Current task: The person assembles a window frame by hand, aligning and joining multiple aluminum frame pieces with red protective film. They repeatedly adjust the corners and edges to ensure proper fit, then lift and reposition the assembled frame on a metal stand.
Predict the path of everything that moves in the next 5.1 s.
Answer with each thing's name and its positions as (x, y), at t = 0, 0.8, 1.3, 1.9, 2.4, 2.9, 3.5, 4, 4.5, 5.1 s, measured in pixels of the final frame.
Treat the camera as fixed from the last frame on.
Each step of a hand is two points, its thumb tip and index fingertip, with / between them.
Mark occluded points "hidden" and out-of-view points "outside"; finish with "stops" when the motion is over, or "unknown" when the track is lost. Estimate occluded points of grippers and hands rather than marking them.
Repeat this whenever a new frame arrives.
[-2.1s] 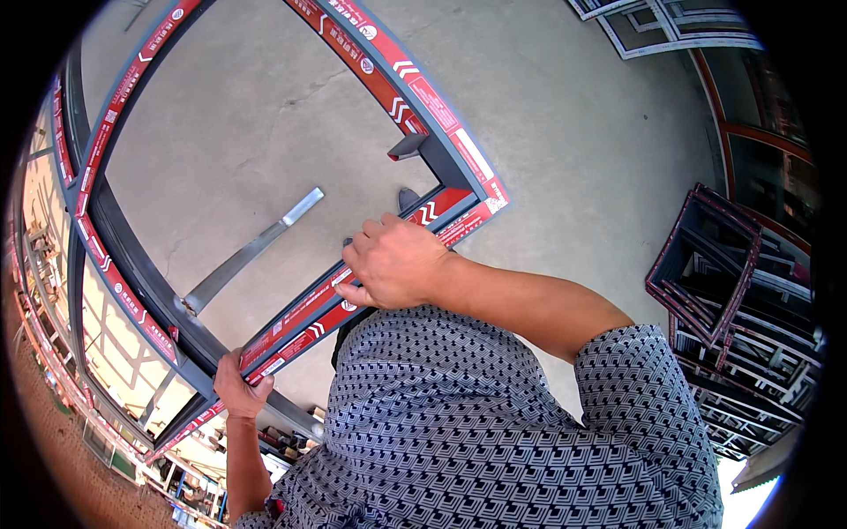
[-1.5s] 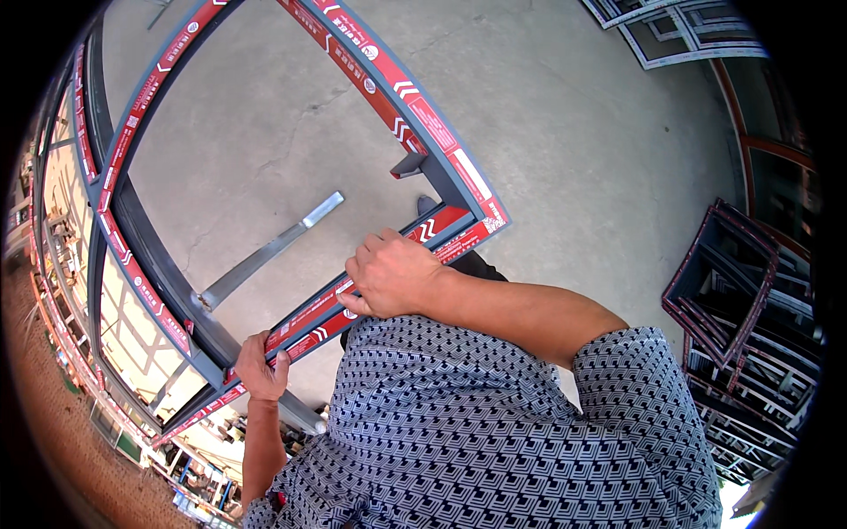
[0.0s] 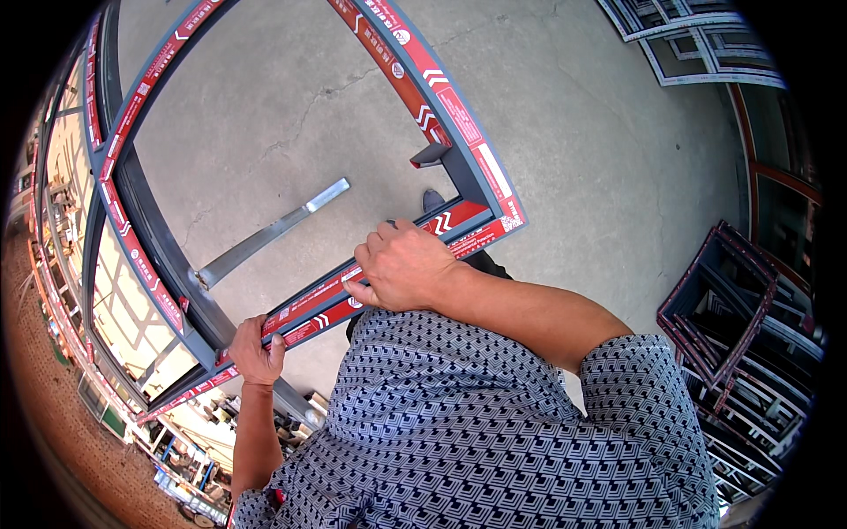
right hand: (352, 287)/(381, 261) (353, 287)/(382, 261) (353, 288)/(381, 261) (354, 288)/(382, 261) (353, 287)/(382, 260) (355, 291)/(387, 265) (356, 295)/(387, 268) (357, 298)/(389, 271) (357, 301)/(387, 275) (353, 310)/(383, 280)

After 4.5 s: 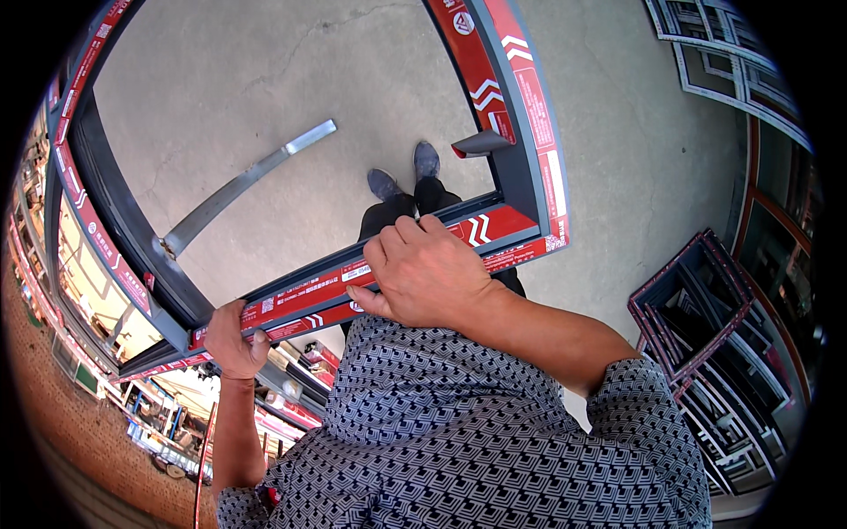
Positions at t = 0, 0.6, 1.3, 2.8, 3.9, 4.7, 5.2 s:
dark gray aluminum window frame with red film: (315, 290) (312, 297) (309, 302) (301, 303) (302, 288) stops
left hand: (264, 327)/(242, 301) (260, 332)/(239, 305) (255, 336)/(235, 306) (247, 336)/(230, 305) (275, 340)/(233, 296) stops
right hand: (359, 291)/(395, 260) (355, 301)/(390, 266) (348, 307)/(382, 268) (337, 307)/(371, 276) (347, 318)/(366, 257) (353, 313)/(369, 245) (348, 316)/(366, 248)

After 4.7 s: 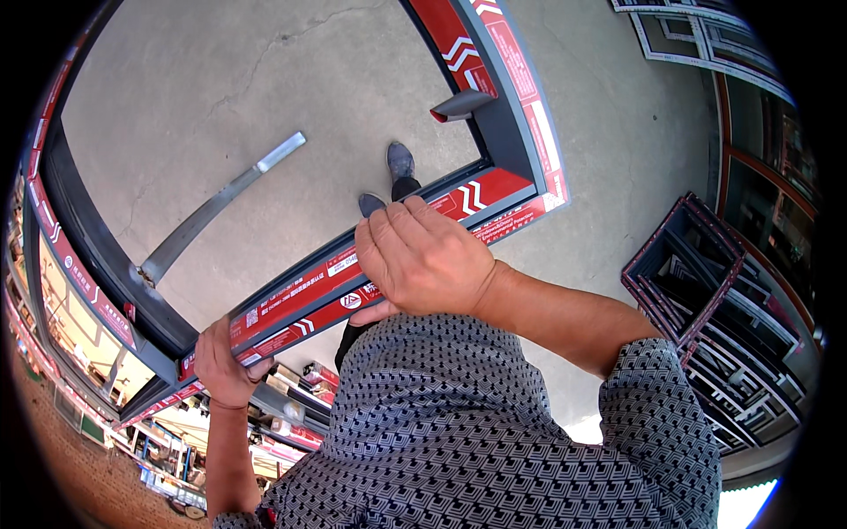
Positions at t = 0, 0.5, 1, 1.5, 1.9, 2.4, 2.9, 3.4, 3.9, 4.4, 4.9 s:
dark gray aluminum window frame with red film: (304, 287) (303, 294) (297, 298) (306, 301) (286, 301) (272, 292) (229, 292) (239, 271) (247, 258) (256, 253) (267, 257)
left hand: (276, 354)/(225, 314) (277, 361)/(223, 317) (274, 362)/(222, 320) (279, 362)/(227, 325) (289, 345)/(237, 311) (294, 330)/(249, 304) (297, 321)/(256, 301) (296, 319)/(258, 293) (274, 307)/(266, 291) (277, 308)/(274, 297) (280, 309)/(277, 297)
right hand: (366, 311)/(377, 230) (362, 314)/(374, 233) (358, 318)/(371, 238) (360, 322)/(374, 238) (384, 297)/(385, 218) (392, 268)/(392, 195) (395, 256)/(400, 184) (410, 242)/(416, 168) (415, 218)/(424, 169) (415, 203)/(428, 175) (408, 213)/(425, 181)

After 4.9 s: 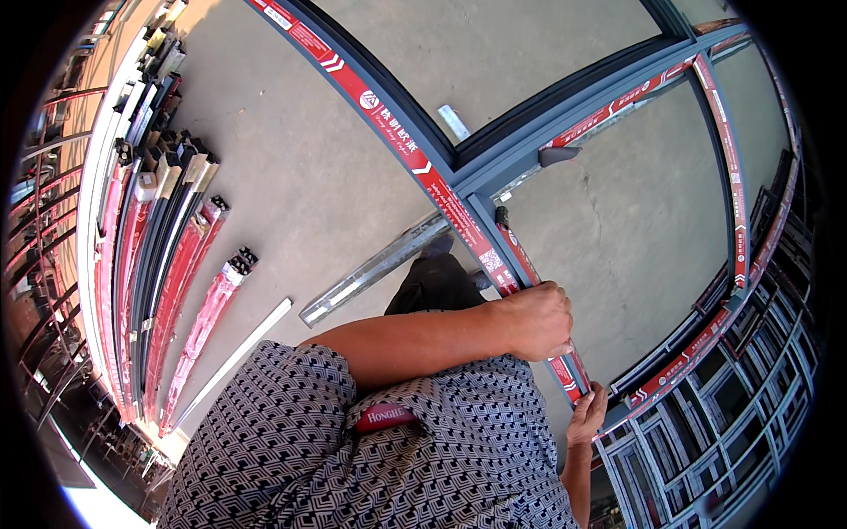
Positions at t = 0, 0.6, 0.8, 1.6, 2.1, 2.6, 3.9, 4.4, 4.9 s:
dark gray aluminum window frame with red film: (513, 264) (510, 267) (510, 262) (530, 294) (541, 323) (551, 331) (554, 316) (539, 306) (541, 306)
left hand: (562, 352)/(543, 327) (558, 352)/(540, 329) (559, 353)/(542, 326) (506, 324)/(508, 266) (513, 336)/(514, 284) (515, 338)/(516, 288) (522, 339)/(527, 283) (519, 326)/(520, 275) (519, 323)/(521, 270)
right hand: (591, 391)/(589, 383) (590, 393)/(589, 385) (590, 392)/(589, 383) (590, 386)/(587, 380) (583, 355)/(570, 353) (581, 351)/(568, 350) (644, 321)/(644, 299) (582, 292)/(584, 275) (579, 287)/(585, 269)

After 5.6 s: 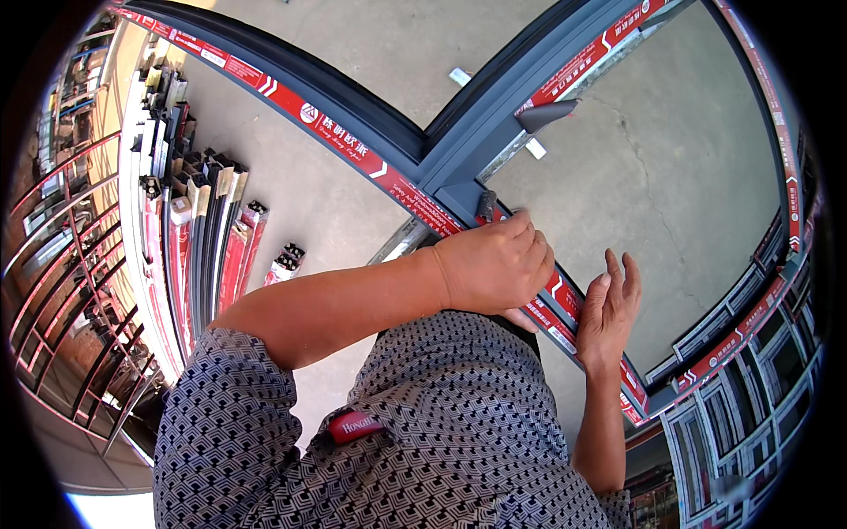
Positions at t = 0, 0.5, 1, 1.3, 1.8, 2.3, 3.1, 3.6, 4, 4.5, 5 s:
dark gray aluminum window frame with red film: (556, 294) (565, 318) (565, 318) (560, 303) (539, 285) (576, 331) (567, 316) (554, 319) (540, 318) stops
left hand: (527, 322)/(532, 250) (531, 333)/(539, 263) (533, 334)/(541, 265) (529, 327)/(539, 255) (508, 310)/(534, 241) (478, 283)/(516, 222) (462, 269)/(490, 207) (449, 281)/(463, 191) (429, 281)/(433, 174) (426, 287)/(421, 168) (430, 292)/(422, 166)
right hand: (603, 276)/(611, 254) (602, 289)/(602, 272) (604, 291)/(603, 274) (637, 276)/(638, 253) (580, 262)/(597, 235) (663, 347)/(669, 338) (617, 353)/(613, 363) (614, 355)/(612, 364) (611, 359)/(609, 366) (612, 363)/(611, 366) (614, 366)/(610, 365)

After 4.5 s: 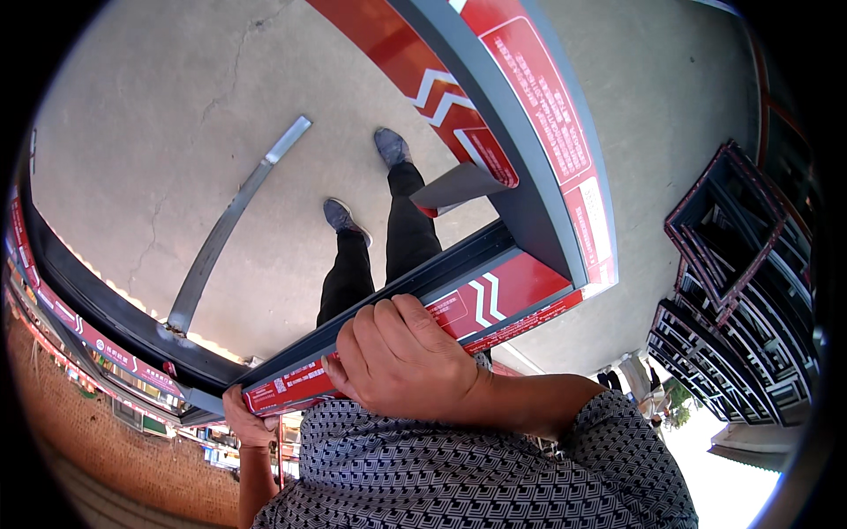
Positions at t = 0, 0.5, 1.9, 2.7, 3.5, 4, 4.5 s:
dark gray aluminum window frame with red film: (311, 376) (301, 384) (287, 388) (303, 376) (308, 354) (353, 324) (364, 333)
left hand: (283, 417)/(238, 383) (279, 423)/(236, 385) (278, 426)/(231, 389) (282, 419)/(238, 383) (308, 393)/(261, 366) (310, 393)/(269, 366) (284, 387)/(265, 370)
right hand: (338, 357)/(369, 332) (332, 366)/(368, 330) (325, 373)/(360, 334) (334, 358)/(363, 331) (403, 283)/(436, 263) (476, 237)/(509, 215) (517, 222)/(555, 198)

